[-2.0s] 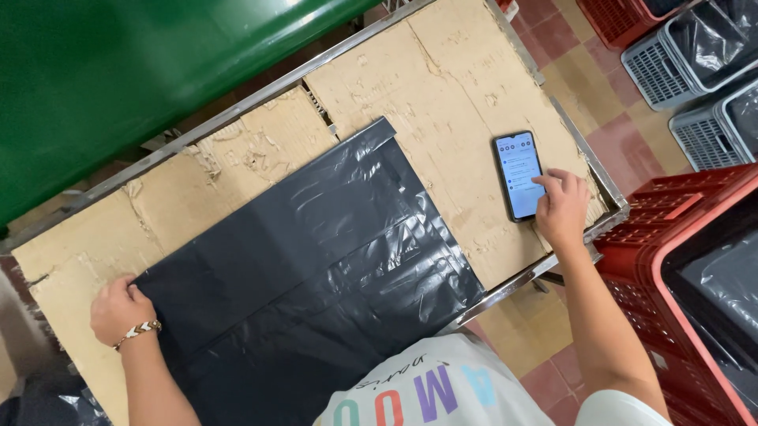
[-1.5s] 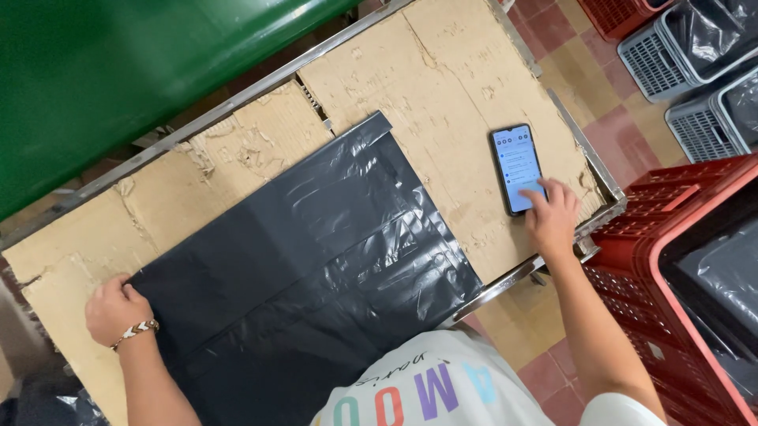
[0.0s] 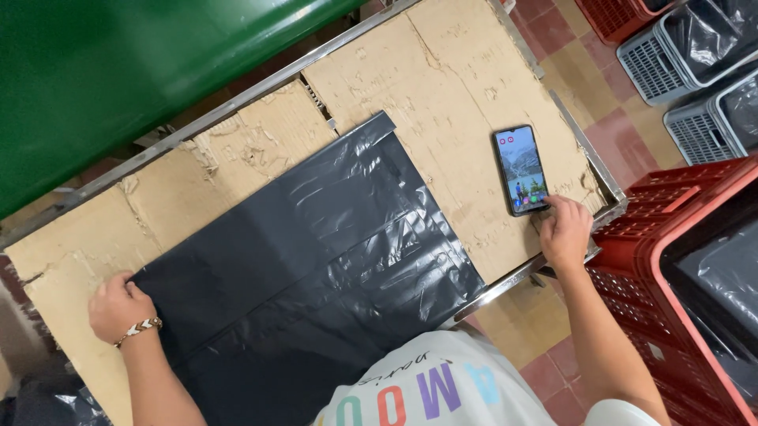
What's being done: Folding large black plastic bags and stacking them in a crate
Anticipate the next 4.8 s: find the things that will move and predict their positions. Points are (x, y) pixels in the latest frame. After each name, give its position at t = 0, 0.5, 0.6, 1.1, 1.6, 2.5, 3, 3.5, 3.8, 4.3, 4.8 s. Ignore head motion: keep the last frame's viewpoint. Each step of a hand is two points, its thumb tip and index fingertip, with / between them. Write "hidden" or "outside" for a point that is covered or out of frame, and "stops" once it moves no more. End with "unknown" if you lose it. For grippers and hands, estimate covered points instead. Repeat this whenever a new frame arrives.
black plastic bag: (313, 275) (313, 275) (314, 274) (313, 275) (311, 275) (310, 273) (319, 272) (304, 268) (281, 296) (311, 286) (303, 299)
left hand: (130, 287)/(131, 273) (128, 287)/(130, 273) (128, 286)/(129, 273) (127, 289)/(131, 275) (127, 289)/(129, 275) (128, 289)/(131, 273) (132, 280)/(138, 273) (92, 292)/(93, 288) (83, 377)/(71, 368) (266, 395)/(236, 383) (269, 344)/(240, 333)
right hand: (554, 221)/(546, 199) (519, 155)/(507, 131) (524, 158)/(510, 137) (543, 159)/(521, 137) (545, 161)/(529, 170) (541, 200)/(522, 184) (490, 177)/(480, 161) (333, 138)/(330, 121) (390, 165)/(391, 167) (399, 291)/(399, 277) (329, 288)/(330, 246)

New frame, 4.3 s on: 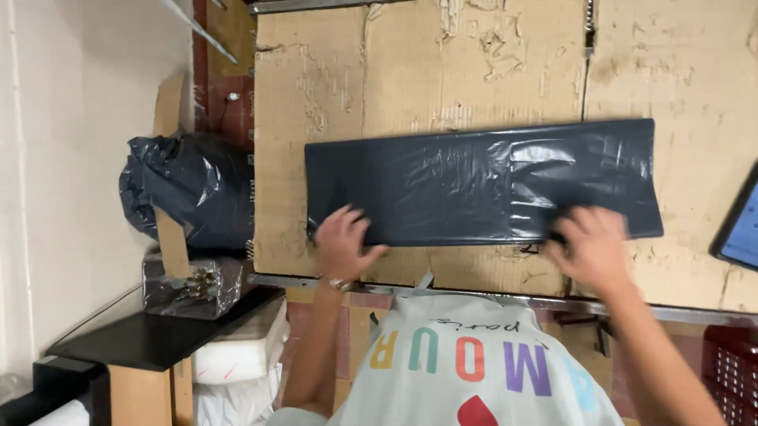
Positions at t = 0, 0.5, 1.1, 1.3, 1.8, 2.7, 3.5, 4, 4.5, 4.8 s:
black plastic bag: (480, 186) (462, 191) (453, 191) (455, 187) (463, 193) (470, 210) (544, 196) (532, 196) (576, 273) outside
left hand: (388, 246)/(367, 222) (409, 211)/(396, 186) (380, 258)/(372, 217) (383, 255)/(376, 256) (391, 269)/(385, 259) (400, 299)/(380, 287) (462, 191)/(449, 195) (484, 176)/(462, 163) (588, 313)/(597, 302) outside
right hand: (552, 242)/(561, 231) (496, 197)/(529, 159) (507, 203)/(536, 163) (409, 267)/(416, 222) (412, 282)/(414, 240) (552, 279)/(559, 235) (528, 257)/(527, 256) (534, 285)/(544, 283) (590, 317)/(631, 294) outside

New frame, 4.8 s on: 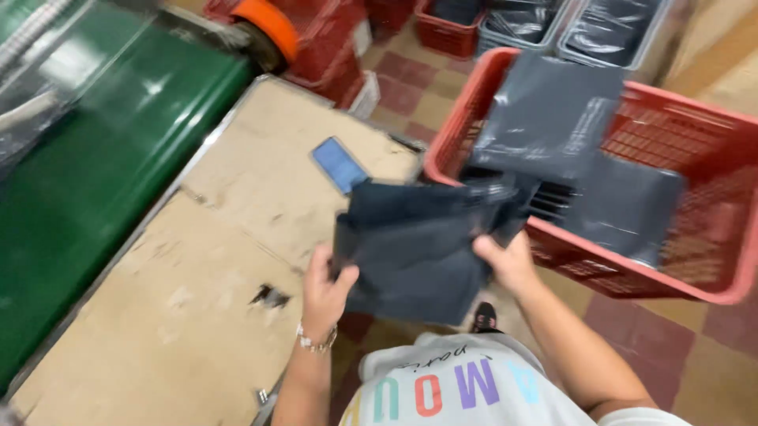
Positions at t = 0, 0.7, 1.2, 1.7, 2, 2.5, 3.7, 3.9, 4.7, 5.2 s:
black plastic bag: (420, 248) (632, 184) (621, 213) (621, 213) (621, 213) hidden hidden hidden hidden hidden
left hand: (354, 265)/(344, 248) (579, 200)/(579, 174) (607, 238)/(602, 231) (373, 324)/(373, 311) (284, 382)/(287, 372) (228, 367)/(229, 359) (221, 324)/(194, 327) stops
right hand: (478, 243)/(482, 213) (678, 167)/(678, 149) (661, 166)/(663, 162) (426, 256)/(415, 251) (364, 243)/(362, 237) (367, 202)/(368, 184) (321, 201)/(327, 171) (303, 236)/(310, 201) (289, 288)/(276, 263) (263, 292)/(257, 266)

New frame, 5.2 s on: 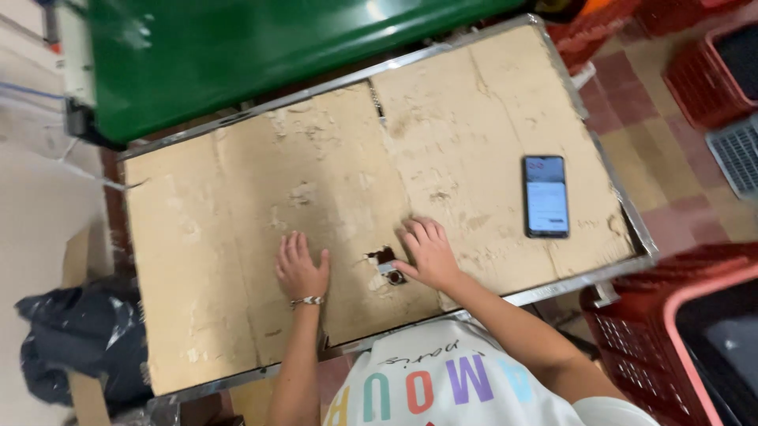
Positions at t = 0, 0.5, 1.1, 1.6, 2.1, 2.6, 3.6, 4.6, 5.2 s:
bunch of black plastic bags: hidden outside outside outside outside outside outside (198, 5) (281, 143)
left hand: (325, 254)/(302, 236) (322, 262)/(303, 238) (301, 276)/(294, 257) (281, 228)/(283, 225) (282, 225)/(281, 229) (286, 226)/(285, 228) (260, 123)/(273, 128) (239, 108)/(249, 107) (246, 388)/(264, 374)
right hand: (390, 266)/(399, 233) (343, 244)/(349, 210) (339, 249)/(341, 215) (344, 243)/(346, 209) (343, 239)/(348, 206) (342, 241)/(345, 207) (347, 246)/(353, 210) (358, 215)/(360, 201) (479, 194)/(482, 199)

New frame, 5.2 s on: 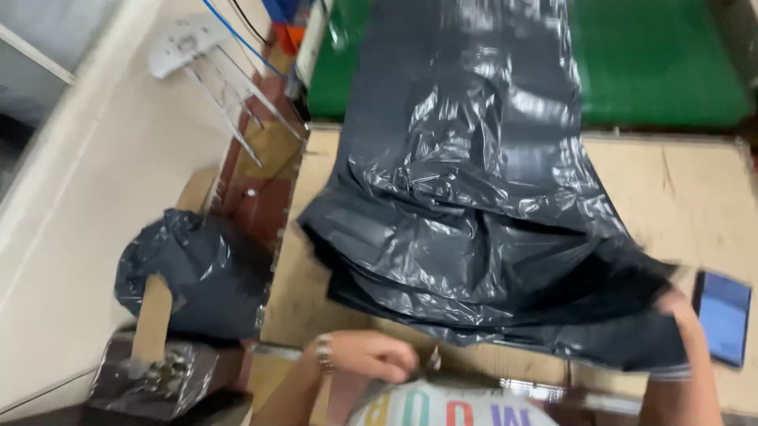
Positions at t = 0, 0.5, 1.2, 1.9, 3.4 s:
bunch of black plastic bags: (468, 166) (467, 198) (473, 181) (485, 194) (473, 189)
left hand: (403, 377)/(413, 371) (359, 276)/(350, 276) (402, 219)/(394, 222) (364, 208)/(359, 216) (361, 259)/(362, 260)
right hand: (643, 285)/(640, 291) (559, 298)/(584, 296) (561, 243)/(571, 243) (618, 213)/(623, 215) (580, 251)/(584, 240)

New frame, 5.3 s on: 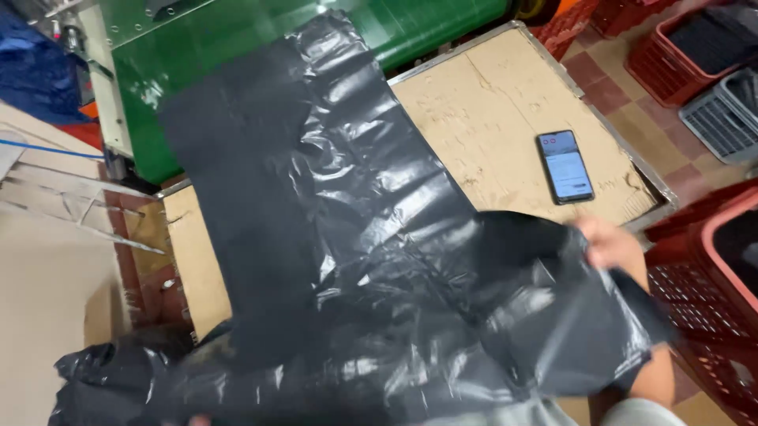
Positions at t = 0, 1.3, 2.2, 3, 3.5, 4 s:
bunch of black plastic bags: (355, 248) (367, 209) (355, 206) (355, 198) (340, 164) (331, 150)
right hand: (562, 223)/(558, 215) (493, 205)/(508, 212) (475, 204)/(483, 186) (385, 165)/(381, 139) (319, 120)/(314, 111) (331, 63)/(316, 42)

